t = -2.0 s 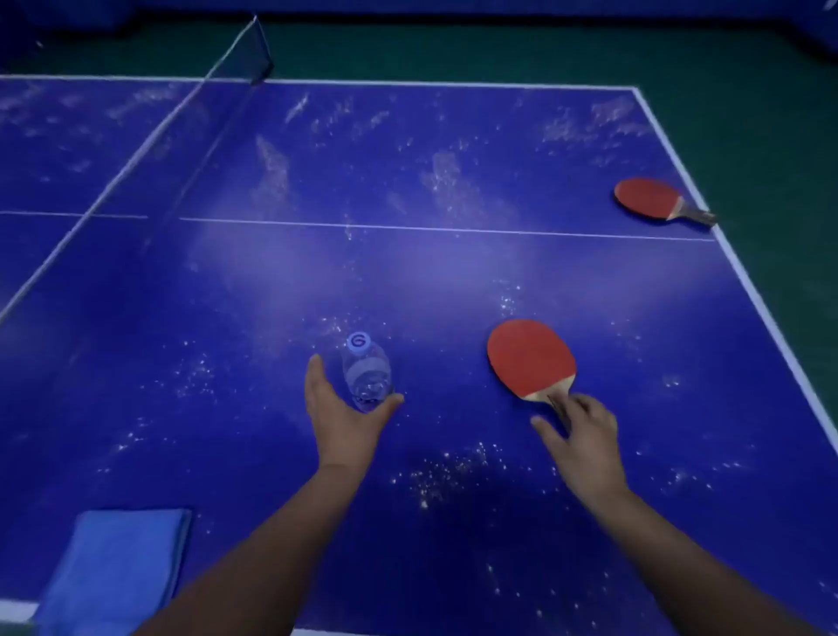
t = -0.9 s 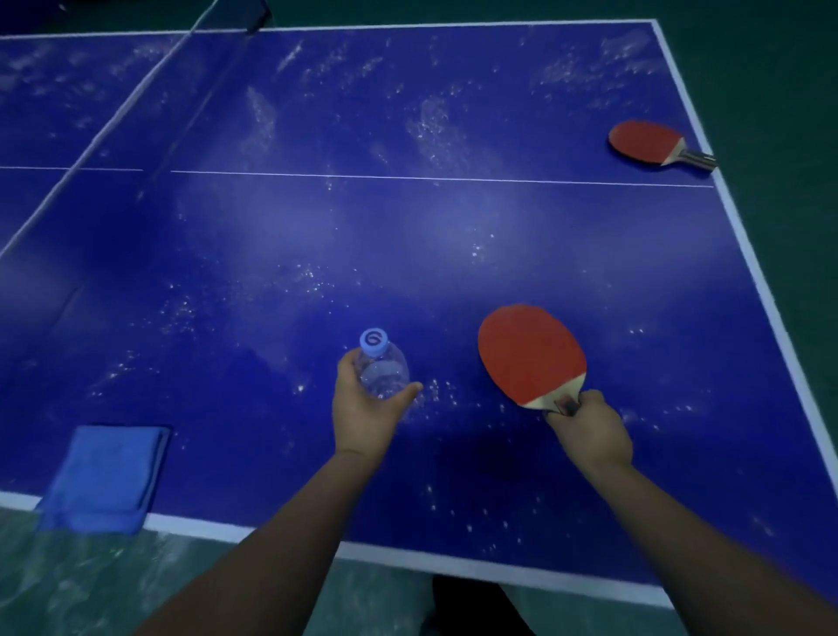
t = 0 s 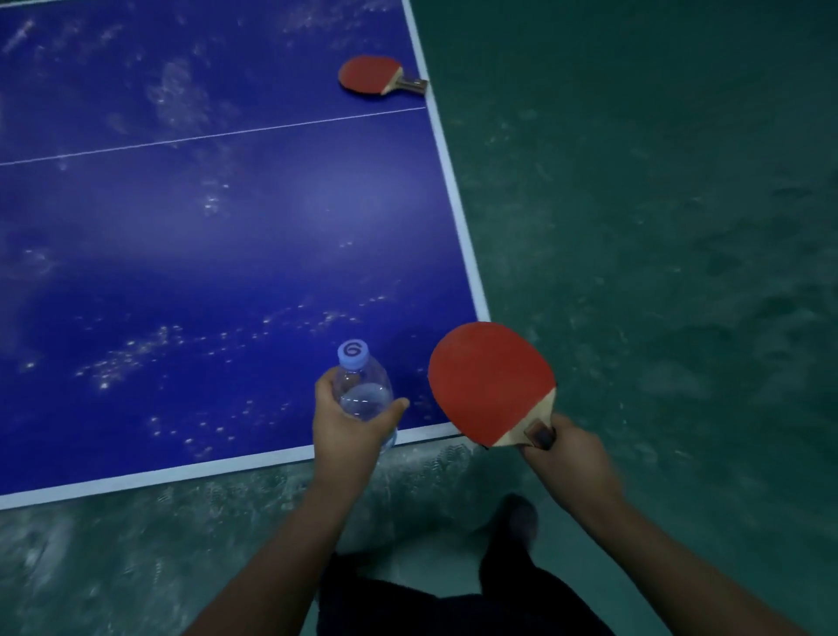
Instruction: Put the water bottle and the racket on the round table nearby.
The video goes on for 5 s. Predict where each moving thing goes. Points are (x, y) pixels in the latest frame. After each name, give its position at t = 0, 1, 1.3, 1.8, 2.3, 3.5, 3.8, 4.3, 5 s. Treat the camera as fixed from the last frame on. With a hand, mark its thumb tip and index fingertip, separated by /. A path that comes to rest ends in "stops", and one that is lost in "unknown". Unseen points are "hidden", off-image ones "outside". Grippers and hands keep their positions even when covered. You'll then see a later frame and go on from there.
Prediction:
clear water bottle with blue cap: (363, 391) (425, 153) (394, 99) (363, 73) (360, 79) (623, 62) (798, 53) outside outside
red ping pong racket: (498, 388) (493, 129) (427, 65) (373, 58) (372, 61) (701, 90) outside outside outside
red ping pong racket: (376, 76) (376, 76) (376, 76) hidden hidden (663, 119) (832, 120) outside outside
left hand: (407, 402)/(352, 367) (451, 156)/(412, 143) (417, 99)/(379, 95) (385, 69)/(349, 73) (382, 72)/(347, 82) (644, 83)/(623, 56) (818, 74)/(796, 45) outside outside
right hand: (524, 438)/(542, 442) (526, 161)/(539, 157) (450, 98)/(462, 88) (393, 81)/(402, 74) (404, 90)/(410, 84) (708, 144)/(721, 136) outside outside outside

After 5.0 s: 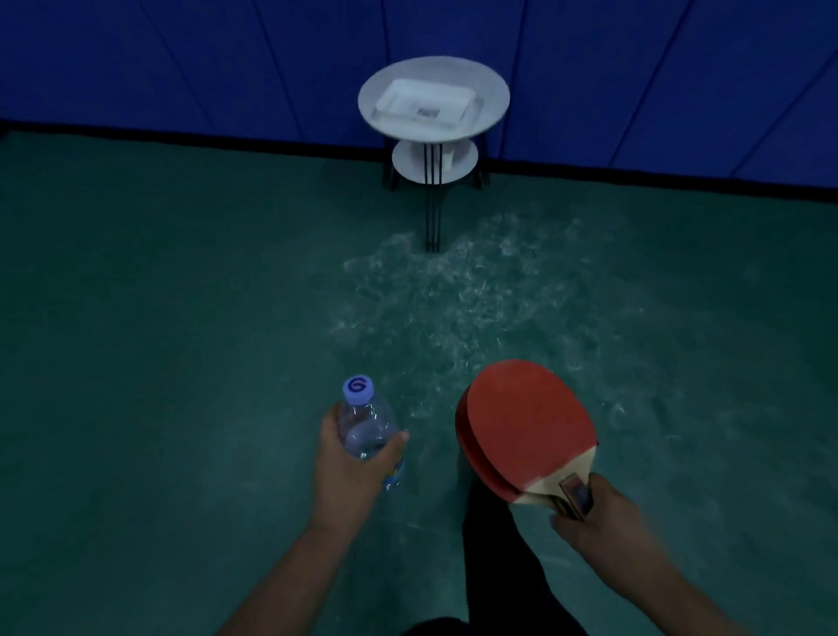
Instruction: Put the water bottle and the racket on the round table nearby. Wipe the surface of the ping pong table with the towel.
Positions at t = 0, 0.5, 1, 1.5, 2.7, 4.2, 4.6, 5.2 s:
clear water bottle with blue cap: (368, 429) (402, 200) (388, 76) (408, 21) (416, 42) hidden hidden hidden
red ping pong racket: (534, 433) (508, 196) (469, 93) (463, 43) (450, 60) hidden hidden hidden
red ping pong racket: (487, 464) (477, 216) (444, 106) (446, 53) (441, 70) hidden hidden hidden
left hand: (403, 435)/(363, 406) (428, 206)/(400, 190) (406, 73)/(386, 73) (424, 22)/(406, 14) (430, 44)/(410, 42) (561, 204)/(551, 220) (581, 389)/(583, 406) outside
right hand: (555, 521)/(582, 514) (528, 241)/(542, 230) (482, 122)/(491, 111) (476, 67)/(483, 54) (460, 76)/(466, 73) (511, 160)/(494, 185) (493, 333)/(487, 353) outside

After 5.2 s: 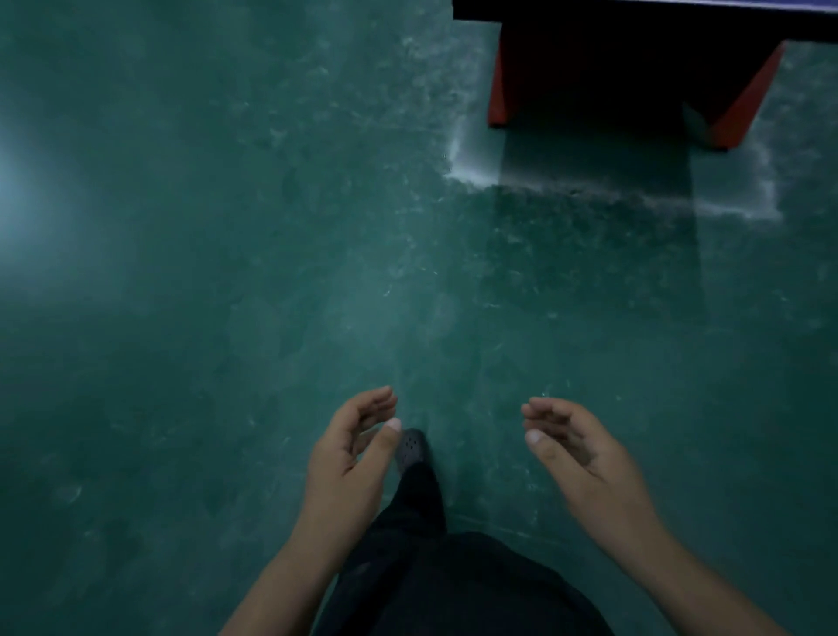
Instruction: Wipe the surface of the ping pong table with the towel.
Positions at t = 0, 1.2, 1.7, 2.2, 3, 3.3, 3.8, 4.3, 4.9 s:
left hand: (395, 427)/(395, 401) outside outside outside outside outside outside outside outside
right hand: (526, 439)/(526, 413) outside outside outside outside outside outside outside outside

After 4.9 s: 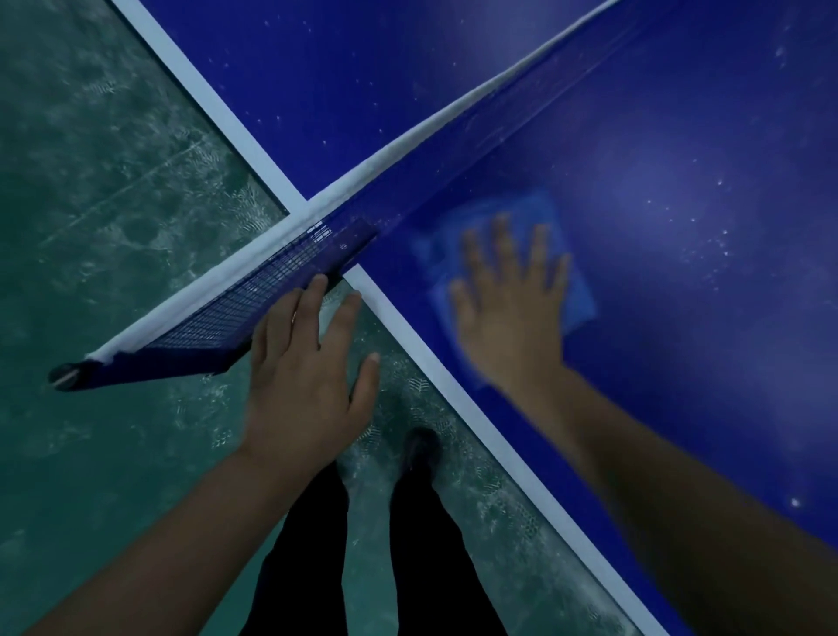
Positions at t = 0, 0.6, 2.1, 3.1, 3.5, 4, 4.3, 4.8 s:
folded blue towel: (504, 278) (565, 187) (509, 221) (501, 319) (578, 318) (723, 346) (634, 386) (582, 426)
left hand: (368, 353)/(342, 298) (355, 355)/(327, 302) (342, 362)/(307, 312) (466, 308)/(454, 254) (494, 308)/(484, 248) (496, 318)/(502, 274) stops
right hand: (459, 280)/(475, 232) (514, 185)/(528, 143) (457, 205)/(467, 161) (432, 341)/(422, 288) (532, 326)/(527, 280) (677, 329)/(695, 293) (587, 368)/(606, 329) (539, 403)/(561, 366)

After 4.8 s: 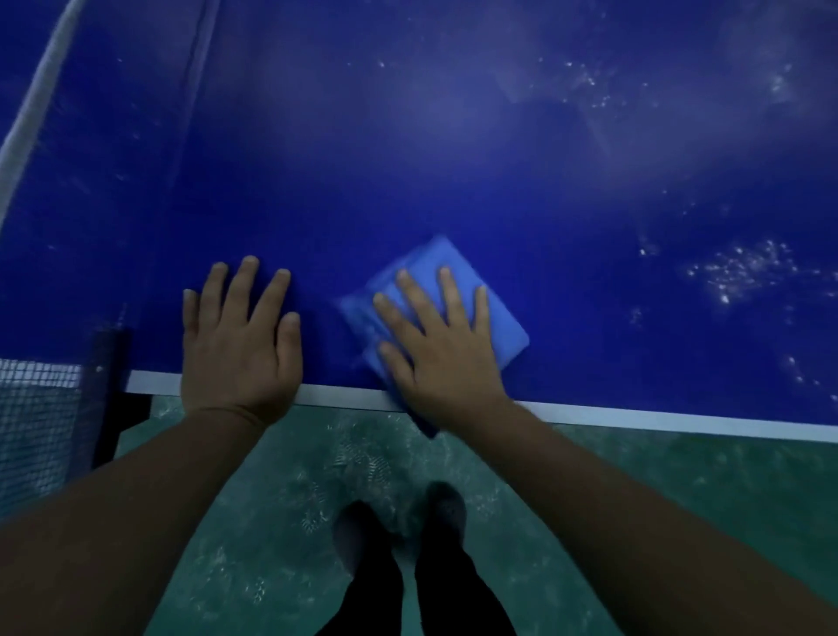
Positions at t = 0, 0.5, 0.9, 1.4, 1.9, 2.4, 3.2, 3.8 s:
folded blue towel: (433, 328) (455, 351) (463, 304) (330, 228) (246, 211) (251, 127) (394, 34) (420, 119)
left hand: (284, 312)/(271, 272) (286, 313)/(270, 270) (288, 313)/(273, 272) (279, 310)/(252, 274) (265, 283)/(212, 265) (267, 285)/(231, 260) (268, 287)/(234, 252) (274, 280)/(240, 256)
right hand: (389, 341)/(386, 298) (415, 370)/(409, 325) (416, 309)/(418, 265) (288, 255)/(274, 218) (228, 261)/(184, 238) (224, 160)/(189, 137) (350, 38)/(343, 1) (402, 146)/(371, 123)

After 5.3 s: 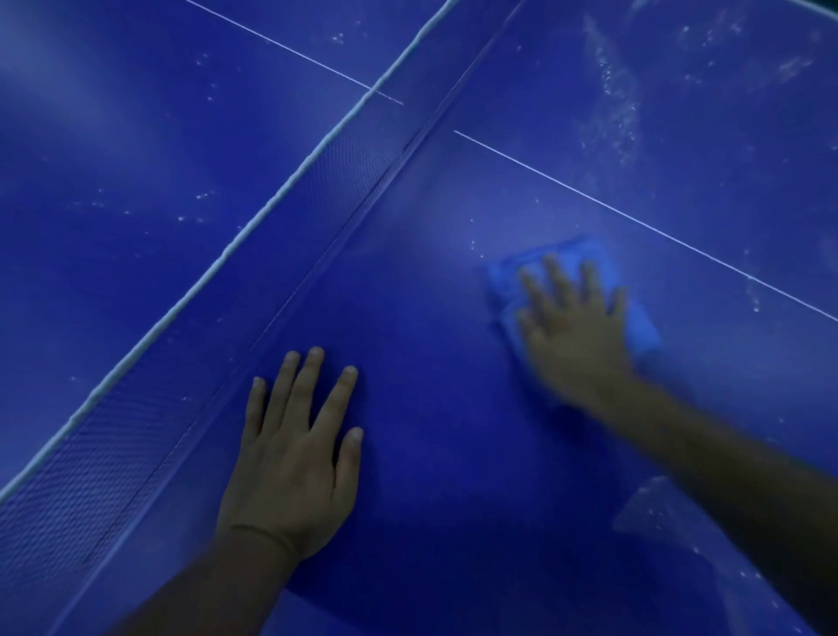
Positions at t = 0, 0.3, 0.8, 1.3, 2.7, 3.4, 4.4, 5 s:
folded blue towel: (570, 315) (501, 226) (498, 252) (467, 191) (459, 178) (657, 272) (540, 270) (618, 277)
right hand: (522, 305)/(527, 267) (457, 223)/(452, 187) (452, 253)/(452, 215) (425, 189)/(428, 152) (413, 156)/(430, 130) (613, 245)/(636, 218) (504, 278)/(495, 240) (577, 248)/(601, 220)

